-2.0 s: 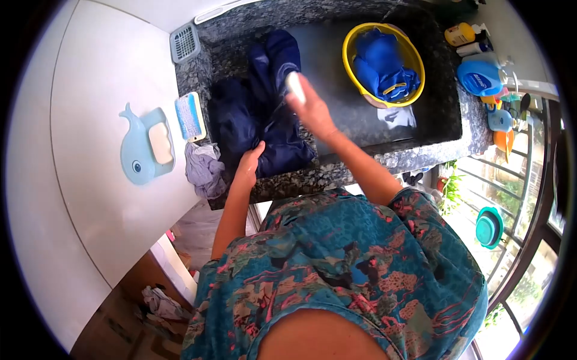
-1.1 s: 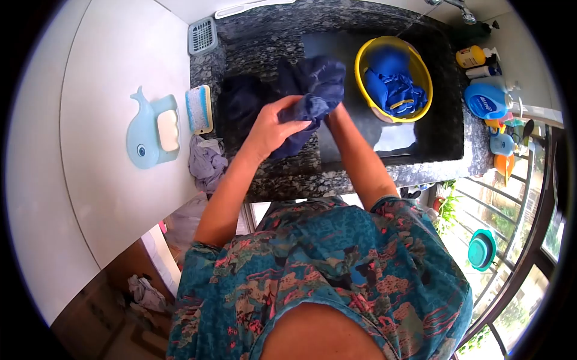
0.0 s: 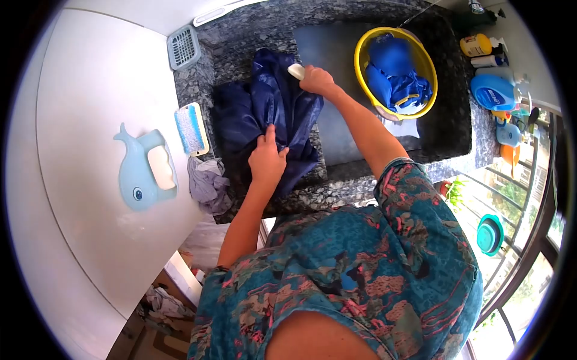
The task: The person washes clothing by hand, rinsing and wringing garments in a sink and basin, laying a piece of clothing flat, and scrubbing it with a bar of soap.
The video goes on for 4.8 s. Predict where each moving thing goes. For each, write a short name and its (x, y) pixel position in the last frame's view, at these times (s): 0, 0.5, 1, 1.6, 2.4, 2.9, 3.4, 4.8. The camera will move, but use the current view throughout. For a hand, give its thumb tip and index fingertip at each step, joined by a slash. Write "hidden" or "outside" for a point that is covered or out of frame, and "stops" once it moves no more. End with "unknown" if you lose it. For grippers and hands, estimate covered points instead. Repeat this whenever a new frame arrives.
navy blue garment: (270, 115) (266, 121) (258, 123) (279, 134) (275, 148) (174, 56) (278, 108) (284, 111)
white bar of laundry soap: (298, 72) (264, 73) (289, 99) (316, 125) (286, 107) (313, 97) (307, 96) (344, 130)
left hand: (284, 148)/(273, 131) (281, 160)/(279, 151) (263, 98)/(293, 93) (276, 99)/(297, 97) (254, 97)/(272, 92) unknown
right hand: (303, 77)/(307, 70) (275, 80)/(271, 72) (294, 118)/(288, 98) (288, 90)/(299, 93) (288, 126)/(297, 89) (300, 85)/(294, 85) (293, 100)/(301, 94) (329, 132)/(332, 127)

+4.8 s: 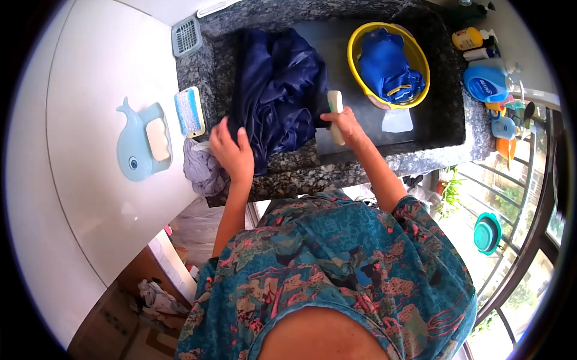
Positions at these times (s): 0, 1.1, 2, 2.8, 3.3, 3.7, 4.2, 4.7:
navy blue garment: (278, 94) (252, 106) (264, 106) (260, 99) (262, 109) (262, 105) (282, 96) (270, 109)
white bar of laundry soap: (336, 115) (260, 92) (273, 71) (308, 71) (258, 90) (267, 79) (301, 108) (295, 53)
left hand: (247, 129)/(232, 119) (282, 155)/(282, 141) (225, 147)/(223, 145) (285, 149)/(290, 143) (306, 164)/(310, 154) (310, 166)/(315, 155) (258, 63)/(248, 60) (279, 129)/(284, 122)
right hand: (322, 116)/(324, 112) (265, 113)/(267, 86) (270, 81)/(275, 65) (295, 80)/(299, 71) (259, 102)/(260, 79) (272, 93)/(276, 70) (300, 119)/(302, 106) (289, 73)/(297, 54)

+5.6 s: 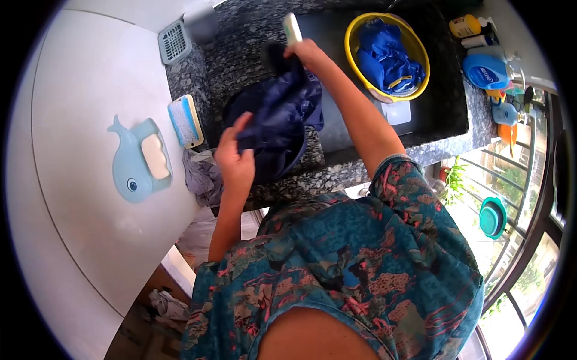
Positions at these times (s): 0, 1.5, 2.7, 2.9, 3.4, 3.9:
navy blue garment: (273, 117) (261, 108) (262, 110) (266, 110) (259, 111) (261, 105)
white bar of laundry soap: (292, 31) (271, 52) (170, 46) stops
left hand: (250, 140)/(247, 120) (280, 136)/(254, 113) (280, 135)/(256, 112) (281, 136)/(255, 110) (292, 134)/(263, 106) (291, 131)/(272, 107)
right hand: (282, 53)/(285, 48) (271, 65)/(281, 55) (248, 74)/(244, 56) (252, 72)/(253, 55) (266, 115)/(274, 109) (261, 112)/(267, 106)

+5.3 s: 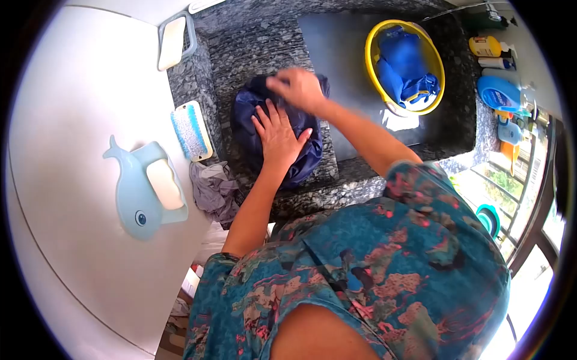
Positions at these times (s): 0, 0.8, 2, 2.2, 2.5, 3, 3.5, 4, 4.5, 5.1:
navy blue garment: (279, 126) (288, 139) (266, 79) (269, 78) (269, 75) (289, 113) (290, 129) (295, 126) (290, 116) (267, 93)
left hand: (311, 132)/(284, 108) (256, 71)/(261, 71) (262, 71)/(255, 67) (273, 101)/(268, 107) (255, 80)/(254, 87) (252, 135)/(250, 137) (286, 90)/(277, 77) (242, 119)/(228, 114) (274, 149)/(272, 134) unknown
right hand: (271, 88)/(280, 83) (275, 106)/(278, 98) (271, 78)/(276, 73) (282, 118)/(284, 108) (279, 90)/(280, 85) (330, 134)/(327, 121) (324, 189)/(319, 184) (315, 202)/(309, 195) (346, 141)/(343, 132) (306, 135)/(314, 89)

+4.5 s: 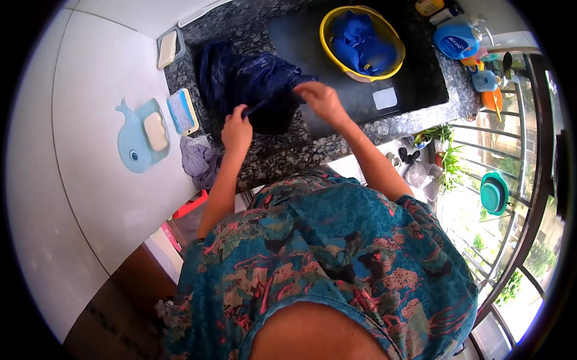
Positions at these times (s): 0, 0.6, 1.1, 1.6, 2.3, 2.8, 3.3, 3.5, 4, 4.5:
navy blue garment: (254, 85) (219, 51) (174, 40) (240, 80) (199, 45) (250, 82) (248, 91) stops
left hand: (247, 117)/(244, 106) (101, 19)/outside (73, 54)/(79, 21) (219, 136)/(215, 115) (109, 46)/(104, 28) (229, 153)/(230, 137) (230, 162)/(229, 154) (254, 141)/(250, 129) (268, 126)/(245, 107) (278, 138)/(257, 115)
right hand: (302, 96)/(298, 90) (269, 98)/(274, 66) (247, 46)/(242, 31) (276, 72)/(278, 51) outside (321, 91)/(314, 94) (302, 128)/(297, 132) (296, 135)/(291, 139) (280, 125)/(275, 123) (219, 98)/(220, 85)

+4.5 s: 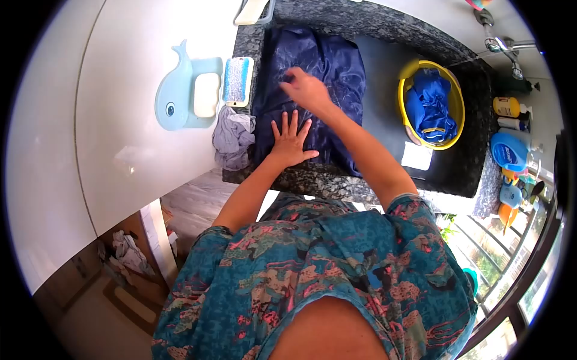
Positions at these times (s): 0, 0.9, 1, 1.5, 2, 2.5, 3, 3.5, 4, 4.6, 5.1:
scrub brush with blue and white bristles: (238, 82) (238, 82) (238, 82) (238, 82) (241, 76) (370, 91) (372, 130) (318, 93) (304, 98) (302, 62) (292, 78)
left hand: (316, 154)/(308, 121) (317, 130)/(312, 115) (325, 128)/(323, 111) (330, 139)/(329, 118) (329, 137)/(332, 115) (330, 138)/(332, 116) (331, 140)/(338, 118) (337, 163)/(349, 146) unknown
right hand: (283, 88)/(289, 75) (388, 106)/(382, 116) (389, 92)/(381, 105) (291, 95)/(288, 85) (236, 81)/(257, 48) (367, 100)/(371, 86) (363, 114)/(375, 102) (300, 106)/(294, 84) (292, 102)/(284, 80) (287, 74)/(280, 61) (285, 90)/(274, 82)

